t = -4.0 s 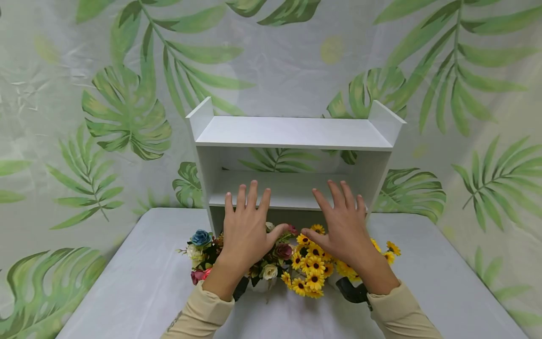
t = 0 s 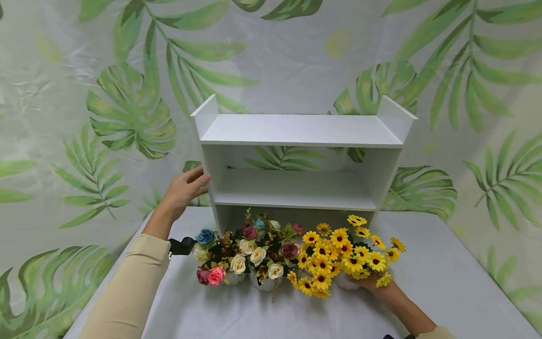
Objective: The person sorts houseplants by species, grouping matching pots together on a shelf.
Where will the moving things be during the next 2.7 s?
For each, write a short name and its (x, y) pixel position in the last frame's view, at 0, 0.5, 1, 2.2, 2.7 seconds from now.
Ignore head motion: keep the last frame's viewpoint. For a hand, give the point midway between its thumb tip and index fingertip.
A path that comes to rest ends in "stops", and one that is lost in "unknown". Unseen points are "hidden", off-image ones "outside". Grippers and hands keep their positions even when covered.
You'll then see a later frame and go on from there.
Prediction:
white pot of spreading sunflowers: (360, 258) (361, 257) (392, 249) (423, 128) hidden
right hand: (349, 260) (349, 260) (374, 246) (405, 137) unknown

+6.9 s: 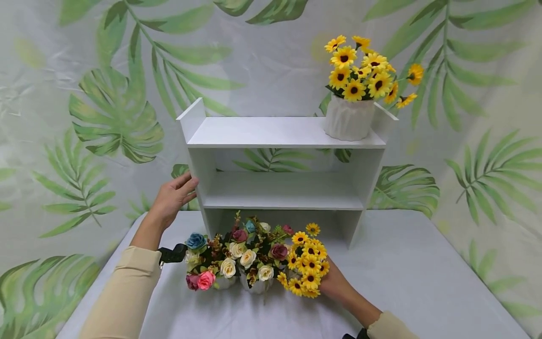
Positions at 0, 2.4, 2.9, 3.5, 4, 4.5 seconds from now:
white pot of clustered sunflowers: (306, 264) hidden (301, 105) (279, 92) (287, 89) (284, 92)

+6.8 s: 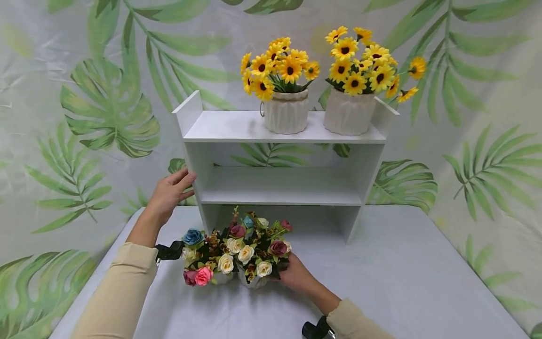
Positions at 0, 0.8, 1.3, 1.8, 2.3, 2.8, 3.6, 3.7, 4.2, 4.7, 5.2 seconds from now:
white pot of cream and mauve roses: (259, 254) (260, 254) (260, 253) (287, 244) (318, 233) (347, 214) (348, 176) (347, 174) (339, 170) (336, 169) (335, 169)
right hand: (271, 260) (260, 263) (260, 262) unknown

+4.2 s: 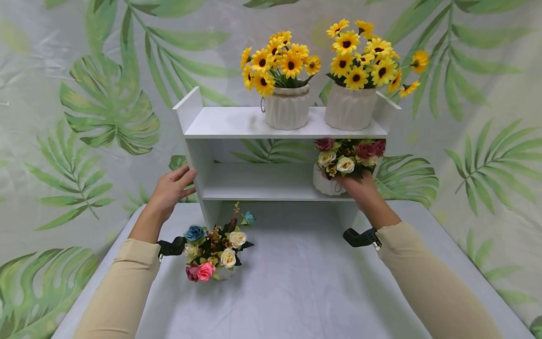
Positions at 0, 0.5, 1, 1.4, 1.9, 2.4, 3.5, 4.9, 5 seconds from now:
white pot of blue, pink and cream roses: (214, 251) (214, 251) (214, 251) (214, 251) (214, 251) (214, 251) (214, 251) (272, 237) (278, 233)
right hand: (339, 161) (335, 162) (341, 173) (344, 189) (288, 243) (251, 260) (226, 255) (280, 240) (283, 235)

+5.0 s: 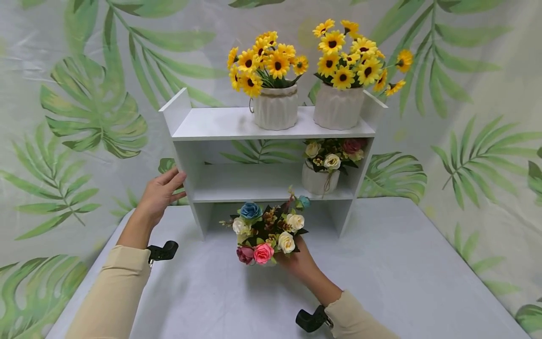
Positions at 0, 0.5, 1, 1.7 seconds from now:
white pot of blue, pink and cream roses: (269, 234) (269, 202) (268, 166) hidden

